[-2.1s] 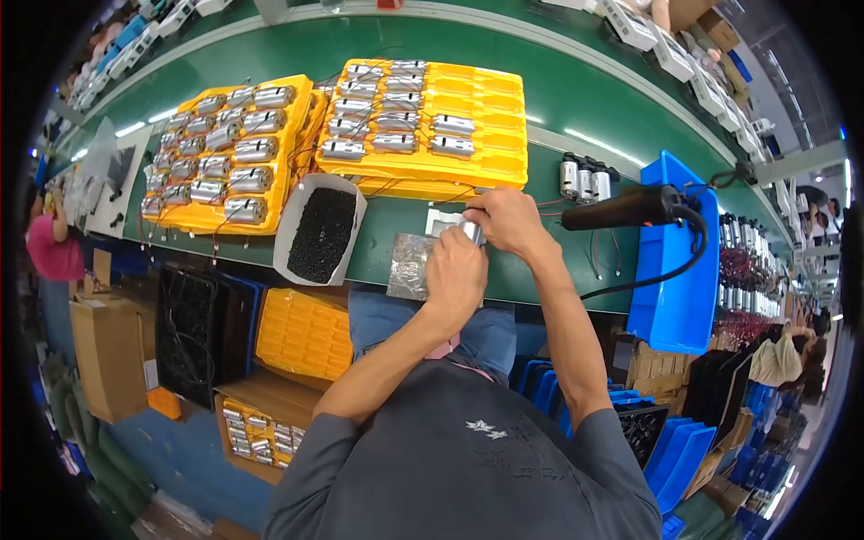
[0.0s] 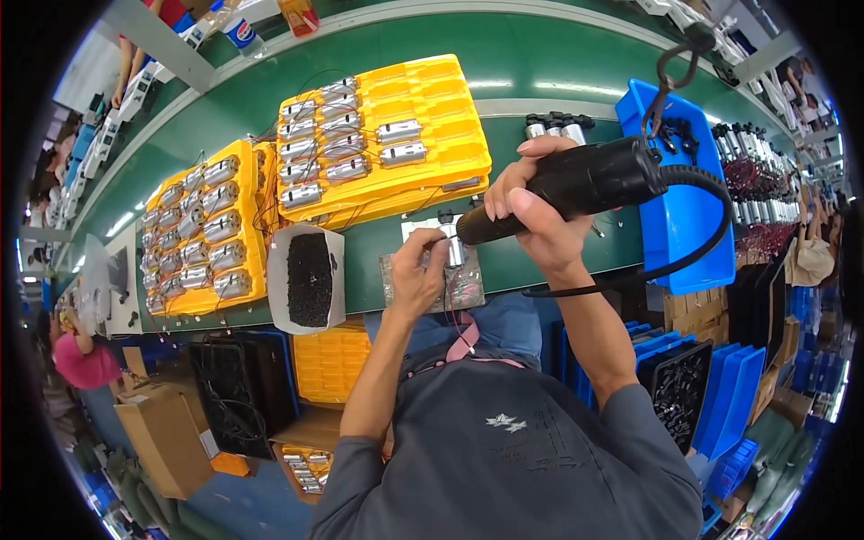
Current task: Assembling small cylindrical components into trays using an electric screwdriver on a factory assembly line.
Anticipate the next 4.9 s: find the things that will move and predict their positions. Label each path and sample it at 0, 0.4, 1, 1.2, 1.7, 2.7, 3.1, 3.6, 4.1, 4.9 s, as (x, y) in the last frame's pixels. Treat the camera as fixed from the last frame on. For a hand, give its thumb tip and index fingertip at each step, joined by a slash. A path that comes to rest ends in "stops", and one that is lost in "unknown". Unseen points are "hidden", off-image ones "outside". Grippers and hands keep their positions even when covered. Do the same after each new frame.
black electric screwdriver: (567, 186) (562, 187) (474, 153) (473, 146) (459, 152) (489, 169) (501, 158) (509, 167) (510, 162) (529, 178)
silver motor with black arm: (454, 250) (454, 250) (454, 251) (452, 248) (452, 249) (455, 248) (456, 233) (454, 234) (453, 242) (453, 244)
left hand: (446, 241)/(443, 236) (445, 243)/(442, 238) (444, 229)/(442, 219) (443, 225)/(438, 216) (440, 229)/(442, 217) (451, 236)/(446, 217) (456, 238)/(449, 213) (457, 243)/(445, 209) (457, 267)/(442, 196) (457, 267)/(448, 212)
right hand: (515, 196)/(524, 139) (509, 193)/(517, 139) (433, 181)/(436, 146) (430, 170)/(433, 140) (424, 179)/(428, 149) (428, 199)/(428, 163) (434, 189)/(436, 150) (442, 188)/(449, 149) (444, 185)/(451, 146) (455, 196)/(465, 156)

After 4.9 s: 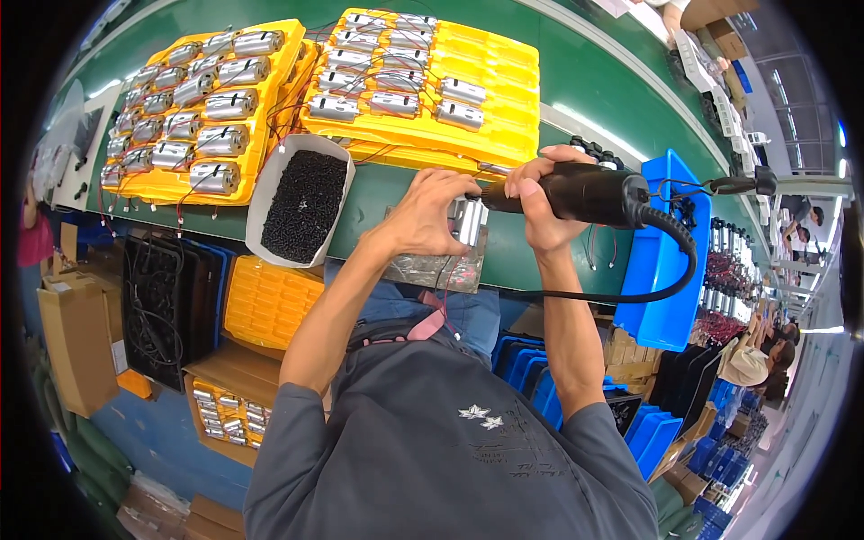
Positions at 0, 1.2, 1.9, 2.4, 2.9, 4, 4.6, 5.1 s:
black electric screwdriver: (574, 193) (546, 167) (604, 273) (626, 334) (608, 333) (595, 207) (650, 203) (650, 203)
silver motor with black arm: (471, 223) (456, 226) (441, 200) (586, 167) (570, 163) stops
silver cylindrical motor: (463, 90) (463, 90) (463, 90) (463, 90) (463, 90) hidden (438, 24) hidden
left hand: (464, 246)/(478, 190) (453, 235)/(464, 181) (436, 208)/(433, 172) (587, 156)/(572, 124) (571, 142)/(557, 116) (469, 86)/(436, 72) (438, 6)/(431, 29) (250, 107)/(290, 113)
right hand: (523, 180)/(551, 148) (509, 173)/(536, 132) (569, 279)/(611, 234) (588, 323)/(623, 284) (572, 329)/(622, 288) (560, 236)/(584, 195) (663, 204)/(678, 203) (630, 197)/(638, 189)

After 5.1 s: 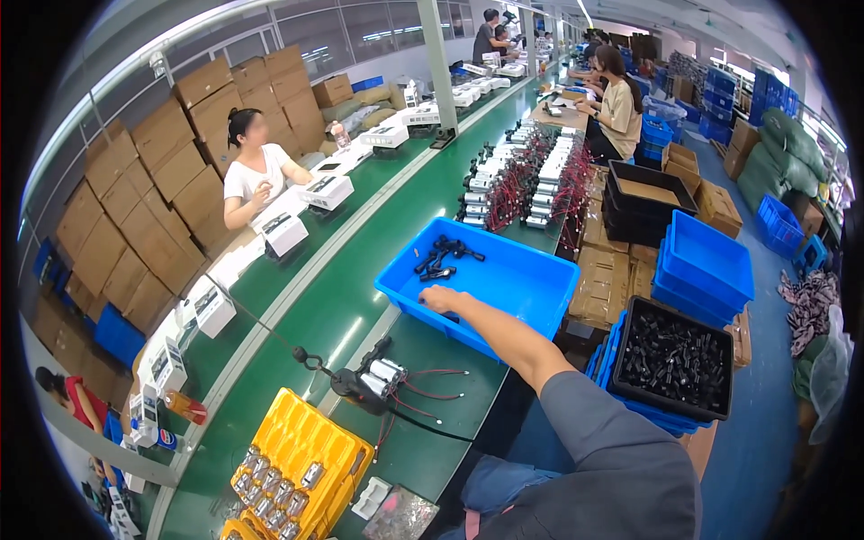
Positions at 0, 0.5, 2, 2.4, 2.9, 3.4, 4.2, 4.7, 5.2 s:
silver cylindrical motor: hidden hidden (412, 531) (411, 537) outside (404, 509) (377, 488) (376, 494) (374, 508)
black plastic crank arm: hidden (436, 282) (395, 512) (403, 517) (416, 520) (390, 491) (367, 476) (366, 473) (363, 490)
left hand: outside outside (425, 528)/(408, 526) (413, 539)/(429, 538) outside (413, 504)/(402, 506) (389, 483)/(385, 496) (386, 496)/(378, 507) outside
right hand: (423, 312)/(419, 297) (440, 297)/(429, 286) (399, 520)/(376, 507) (412, 523)/(380, 513) (429, 518)/(392, 523) (392, 492)/(377, 489) (371, 477)/(367, 478) (370, 479)/(364, 476) (404, 486)/(379, 491)

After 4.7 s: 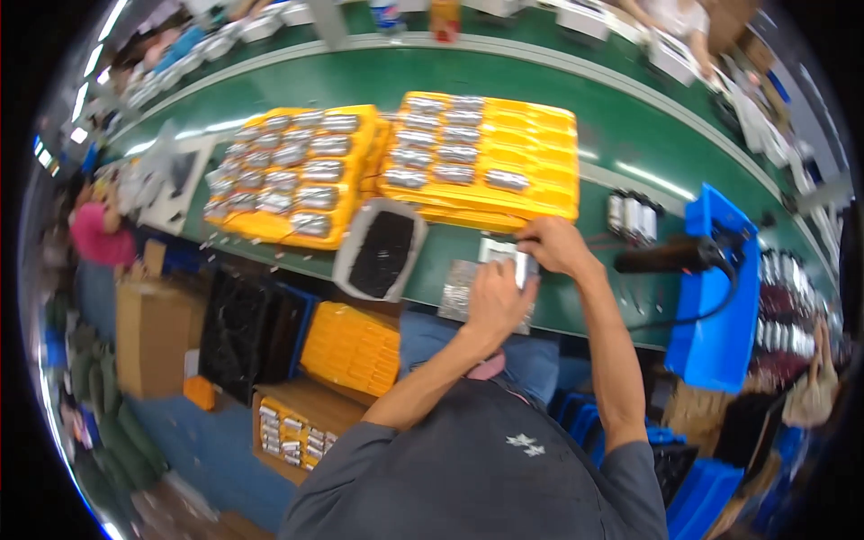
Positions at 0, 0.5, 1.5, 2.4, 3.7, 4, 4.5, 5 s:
black electric screwdriver: (664, 256) (664, 256) (653, 313) (614, 311) (579, 201) (575, 199) (562, 201) (553, 202)
silver cylindrical motor: (521, 267) (518, 276) (518, 276) (518, 276) (525, 278) (525, 277) (526, 280) (526, 284)
left hand: (519, 277)/(500, 272) (397, 268)/(395, 260) (390, 247)/(389, 247) (534, 307)/(533, 295) (519, 270)/(520, 252) (520, 270)/(518, 253) (523, 266)/(518, 253) (527, 265)/(521, 254)
right hand: (523, 250)/(520, 240) (570, 305)/(562, 282) (631, 297)/(660, 268) (598, 289)/(635, 261) (542, 204)/(562, 184) (539, 203)/(556, 187) (527, 211)/(550, 186) (521, 212)/(531, 210)

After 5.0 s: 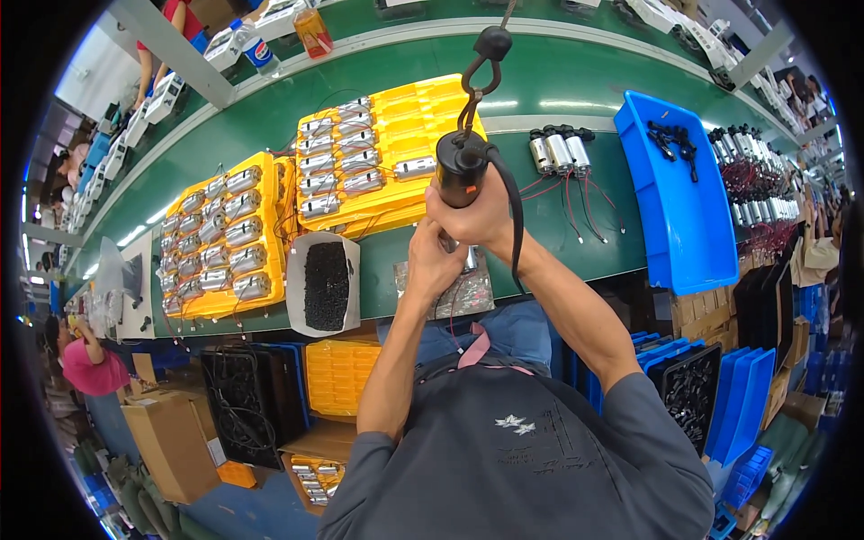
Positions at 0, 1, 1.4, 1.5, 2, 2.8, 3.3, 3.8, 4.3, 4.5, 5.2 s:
black electric screwdriver: (460, 167) (452, 166) (432, 166) (427, 171) (476, 168) (568, 298) (535, 273) (588, 154) stops
silver cylindrical motor: (468, 258) (463, 253) (460, 252) (457, 254) (459, 252) (508, 191) (561, 144) (539, 142) (539, 117) (530, 86) hidden
black plastic crank arm: hidden hidden hidden hidden hidden (522, 151) (564, 125) hidden hidden hidden hidden
bunch of assembled wired motors: (567, 151) (567, 151) (567, 151) (567, 151) (567, 151) (567, 151) (567, 151) (564, 140) (554, 106) (545, 76) (637, 76)
left hand: (466, 237)/(456, 229) (472, 273)/(456, 215) (476, 272)/(458, 210) (475, 273)/(457, 211) (476, 269)/(452, 209) (509, 187)/(491, 161) (559, 133)/(522, 103) (551, 149)/(512, 140) (579, 122)/(537, 118) (578, 94)/(538, 85) (506, 80)/(486, 88)
right hand: (429, 191)/(437, 186) (420, 194)/(426, 180) (409, 204)/(408, 185) (405, 205)/(405, 186) (442, 204)/(446, 143) (541, 309)/(550, 257) (534, 306)/(530, 249) (571, 146)/(571, 154) (583, 124)/(572, 136) (585, 101)/(574, 105) (608, 73)/(613, 69)

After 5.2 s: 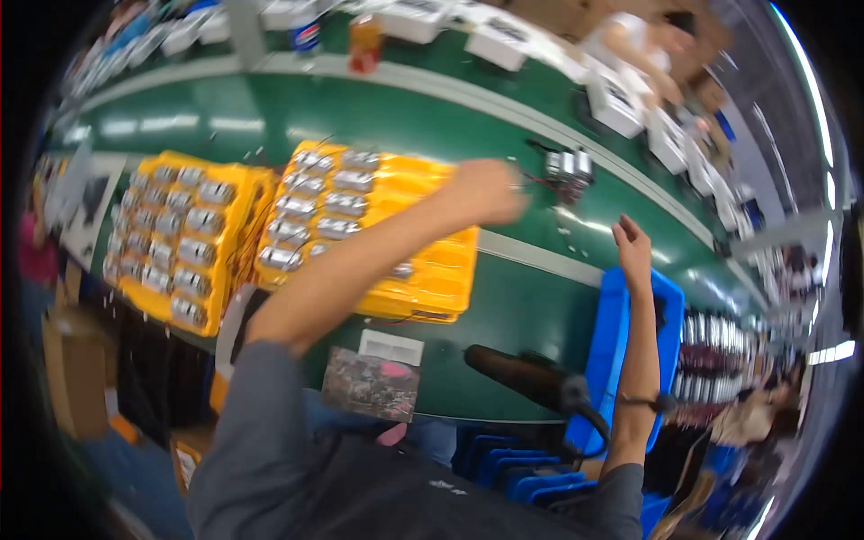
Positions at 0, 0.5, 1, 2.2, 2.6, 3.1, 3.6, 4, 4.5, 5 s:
silver cylindrical motor: (398, 270) (344, 275) (253, 284) (404, 474) (391, 471) (397, 469) (400, 482) (399, 479) (402, 466) (402, 451)
left hand: (517, 201)/(492, 197) (396, 250)/(367, 239) (222, 245)/(263, 257) (415, 479)/(420, 440) (407, 476)/(405, 436) (410, 477)/(409, 439) (400, 470)/(419, 465) (392, 449)/(414, 463) (390, 429)/(417, 454) (400, 431)/(407, 416)
right hand: (620, 225)/(626, 218) (615, 331)/(633, 320) (617, 305)/(629, 299) (455, 473)/(448, 439) (436, 457)/(435, 434) (437, 453)/(436, 436) (425, 453)/(441, 438) (429, 453)/(446, 447) (433, 452)/(440, 452) (410, 431)/(411, 415)

